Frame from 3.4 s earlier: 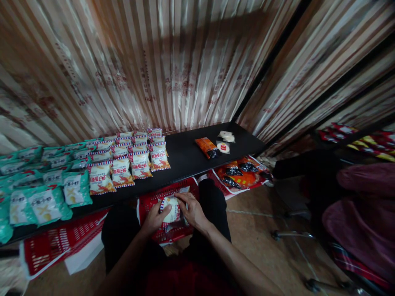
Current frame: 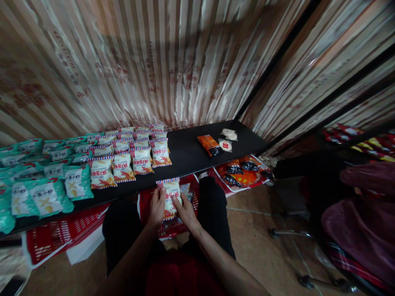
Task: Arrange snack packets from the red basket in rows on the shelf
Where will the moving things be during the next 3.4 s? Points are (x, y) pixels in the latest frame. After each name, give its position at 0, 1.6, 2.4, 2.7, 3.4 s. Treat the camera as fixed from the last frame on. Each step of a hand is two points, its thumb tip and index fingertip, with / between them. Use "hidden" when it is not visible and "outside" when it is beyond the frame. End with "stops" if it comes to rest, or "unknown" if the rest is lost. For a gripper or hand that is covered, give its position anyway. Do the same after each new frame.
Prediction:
white snack packet with striped edges: (170, 197) (174, 178) (170, 162) (167, 158) (164, 156)
right hand: (174, 196)/(173, 193) (177, 187)/(178, 181) (174, 170)/(175, 165) (171, 166)/(173, 161) (169, 163)/(171, 155)

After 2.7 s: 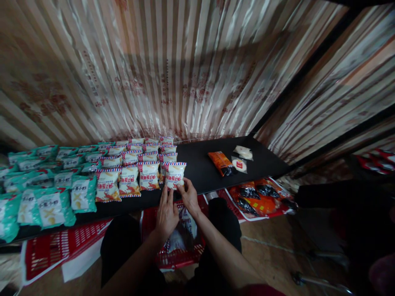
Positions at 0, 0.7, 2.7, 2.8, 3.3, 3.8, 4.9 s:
left hand: (173, 204)/(173, 188) (171, 202)/(172, 188) (176, 192)/(184, 184) stops
right hand: (179, 185)/(181, 179) (176, 181)/(179, 172) (186, 159)/(184, 157) (184, 155)/(182, 154) (176, 149)/(176, 150) (177, 147)/(177, 149) (181, 149)/(180, 151)

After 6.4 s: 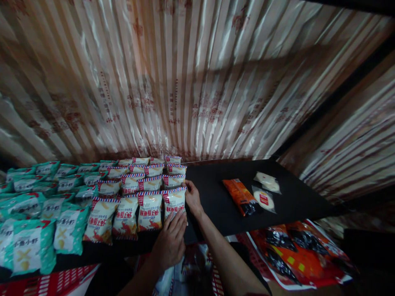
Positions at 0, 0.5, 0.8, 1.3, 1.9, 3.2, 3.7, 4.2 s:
left hand: (183, 239)/(189, 222) (185, 241)/(189, 225) (183, 240)/(187, 223) (185, 243)/(188, 222) (159, 235)/(161, 216) outside/(188, 276) (194, 292)/(196, 272) (188, 285)/(189, 264)
right hand: (184, 183)/(183, 184) (184, 204)/(183, 204) (181, 204)/(181, 203) (188, 213)/(189, 203) (177, 218)/(181, 201) (204, 276)/(205, 264) unknown

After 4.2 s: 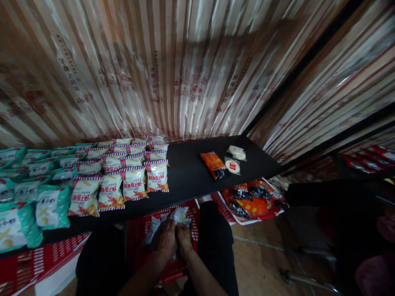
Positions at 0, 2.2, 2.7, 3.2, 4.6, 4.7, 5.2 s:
left hand: (171, 234)/(173, 221) (169, 237)/(169, 229) (168, 234)/(169, 227) (167, 230)/(169, 226) (166, 230)/(164, 221) stops
right hand: (177, 223)/(174, 226) (180, 231)/(190, 221) (180, 229)/(177, 224) (180, 229)/(180, 227) (175, 233)/(171, 243) (174, 234)/(169, 246) (172, 242)/(176, 257)

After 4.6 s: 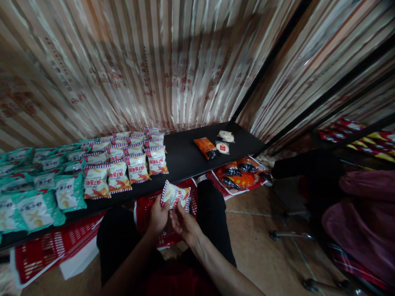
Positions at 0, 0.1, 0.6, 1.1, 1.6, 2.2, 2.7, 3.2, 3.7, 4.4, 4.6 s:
white snack packet with striped edges: (176, 197) (176, 197) (175, 199) (173, 208) (177, 207) (182, 193) (179, 188) (182, 183) (183, 181) (184, 164) (184, 158)
left hand: (170, 200)/(167, 195) (169, 200)/(167, 194) (167, 201)/(168, 194) (167, 205)/(171, 199) (173, 199)/(173, 193) (180, 200)/(179, 197) (179, 194)/(177, 194) (183, 195)/(180, 189) (183, 190)/(180, 186) (181, 176)/(180, 174) (181, 170)/(180, 165)
right hand: (177, 201)/(174, 209) (177, 202)/(173, 211) (175, 207)/(180, 217) (175, 214)/(178, 194) (177, 208)/(176, 197) (181, 189)/(181, 187) (186, 190)/(181, 189) (189, 188)/(184, 187) (189, 184)/(185, 183) (189, 167)/(187, 167) (189, 160)/(188, 160)

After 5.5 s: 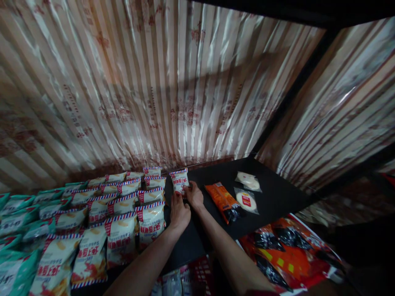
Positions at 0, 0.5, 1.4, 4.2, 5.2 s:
white snack packet with striped edges: (180, 183) (174, 175) (171, 176) (165, 182) (165, 182)
left hand: (186, 206)/(181, 194) (180, 189)/(179, 188) (179, 194)/(180, 193) outside outside
right hand: (186, 186)/(188, 183) (179, 180)/(181, 176) (180, 183)/(181, 177) outside outside

